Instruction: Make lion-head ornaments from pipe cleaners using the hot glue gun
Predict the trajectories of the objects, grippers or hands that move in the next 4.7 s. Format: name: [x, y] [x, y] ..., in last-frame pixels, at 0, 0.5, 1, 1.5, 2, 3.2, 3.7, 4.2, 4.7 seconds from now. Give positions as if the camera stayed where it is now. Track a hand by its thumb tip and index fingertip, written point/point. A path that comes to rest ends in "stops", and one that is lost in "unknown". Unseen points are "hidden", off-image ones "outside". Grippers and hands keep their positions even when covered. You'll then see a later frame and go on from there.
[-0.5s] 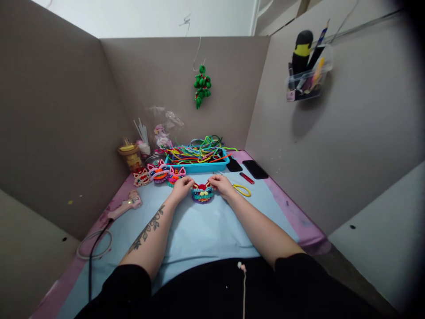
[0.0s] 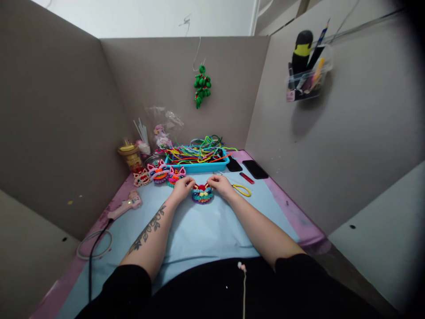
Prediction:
red pipe cleaner: hidden hidden hidden hidden hidden hidden [202, 149] [223, 127] [203, 139]
left hand: [194, 183]/[195, 185] [192, 179]/[194, 179] [181, 180]/[181, 176] [182, 184]/[183, 177] [199, 204]/[191, 176] [168, 179]/[167, 177] [172, 184]/[170, 179] [171, 182]/[169, 179] [199, 183]/[201, 178]
right hand: [207, 181]/[209, 183] [212, 176]/[210, 175] [214, 197]/[210, 175] [206, 195]/[208, 171] [210, 204]/[209, 209] [206, 156]/[206, 157] [213, 144]/[214, 146] [238, 111]/[240, 113] [224, 142]/[222, 139]

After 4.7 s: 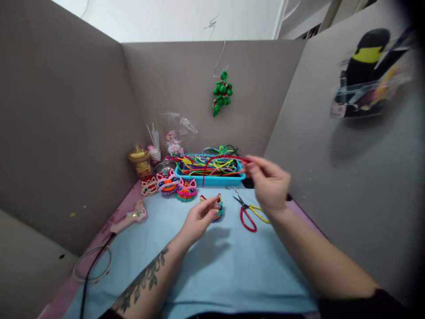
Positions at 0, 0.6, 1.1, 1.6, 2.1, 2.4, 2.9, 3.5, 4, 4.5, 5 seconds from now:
red pipe cleaner: [224, 157] [174, 207] [176, 204] [187, 196] [196, 191] [195, 192] [222, 191] [225, 201] [234, 199] stops
left hand: [215, 207]/[216, 199] [203, 202]/[202, 201] [207, 204]/[206, 204] [203, 203]/[204, 201] [207, 206]/[210, 201] [205, 204]/[206, 204] [211, 212]/[212, 213] [216, 218]/[215, 226] [207, 207]/[204, 201] [204, 206]/[195, 186] [206, 208]/[202, 192]
right hand: [251, 164]/[247, 158] [217, 212]/[214, 203] [217, 213]/[211, 211] [215, 213]/[212, 210] [219, 210]/[217, 213] [217, 213]/[215, 217] [216, 211]/[215, 215] [214, 214]/[212, 214] [222, 207]/[220, 207] [222, 207]/[220, 208] [219, 210]/[217, 211]

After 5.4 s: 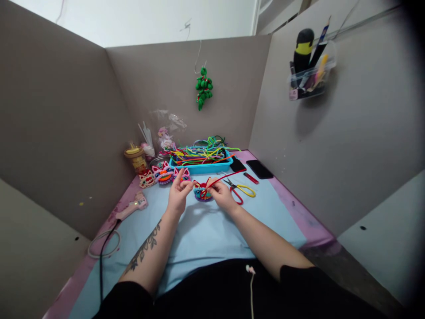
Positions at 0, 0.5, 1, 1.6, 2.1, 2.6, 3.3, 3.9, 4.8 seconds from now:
red pipe cleaner: [218, 179] [216, 184] [216, 184] [215, 186] [215, 186] [217, 183] [214, 187] [214, 187] [223, 177]
left hand: [192, 184]/[182, 169] [198, 188]/[186, 171] [198, 189]/[188, 171] [198, 188]/[187, 172] [200, 189]/[190, 173] [203, 194]/[198, 181] [200, 189]/[191, 176] [200, 189]/[191, 179] [197, 187]/[199, 186]
right hand: [208, 188]/[207, 189] [219, 179]/[222, 185] [216, 180]/[220, 184] [216, 181]/[220, 185] [216, 182]/[219, 185] [217, 181]/[222, 183] [216, 181]/[220, 186] [216, 183]/[217, 186] [211, 184]/[212, 185]

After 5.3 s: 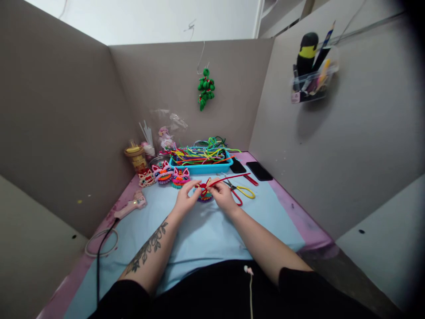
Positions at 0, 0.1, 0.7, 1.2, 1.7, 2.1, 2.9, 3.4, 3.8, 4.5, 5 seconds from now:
red pipe cleaner: [224, 179] [225, 179] [214, 180] [208, 187] [204, 187] [206, 193] [217, 179] [204, 188] [204, 188] [204, 188] [216, 216]
left hand: [201, 190]/[200, 181] [206, 193]/[207, 191] [204, 192]/[205, 193] [202, 191]/[201, 196] [200, 190]/[201, 193] [205, 199]/[205, 202] [203, 193]/[202, 196] [204, 193]/[204, 194] [204, 192]/[204, 192] stops
right hand: [208, 187]/[207, 189] [207, 188]/[206, 190] [206, 188]/[207, 192] [210, 189]/[204, 187] [206, 193]/[201, 194] [206, 194]/[205, 194] [206, 192]/[203, 192] [207, 190]/[206, 193] [208, 188]/[208, 192] [208, 188]/[208, 193] [205, 191]/[204, 193]

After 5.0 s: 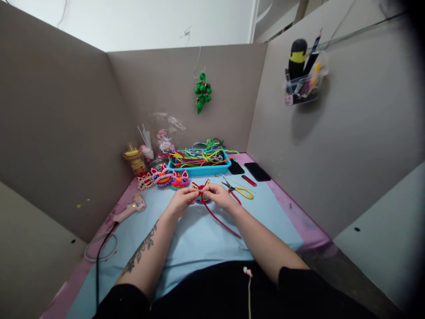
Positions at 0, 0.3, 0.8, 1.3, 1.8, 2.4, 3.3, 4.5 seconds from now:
red pipe cleaner: [215, 217] [213, 226] [215, 220] [205, 169] [186, 186] [203, 170] [201, 185] [201, 189]

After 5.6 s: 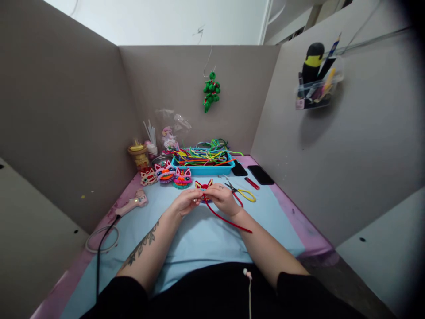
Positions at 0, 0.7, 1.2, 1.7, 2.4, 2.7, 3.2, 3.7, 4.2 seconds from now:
red pipe cleaner: [223, 219] [209, 229] [189, 205] [180, 197] [180, 191] [186, 185] [206, 188] [205, 214] [193, 213]
right hand: [208, 195]/[202, 194] [210, 191]/[208, 193] [209, 190]/[207, 192] [208, 188]/[207, 191] [207, 190]/[208, 193] [206, 193]/[207, 196] [211, 185]/[212, 188] stops

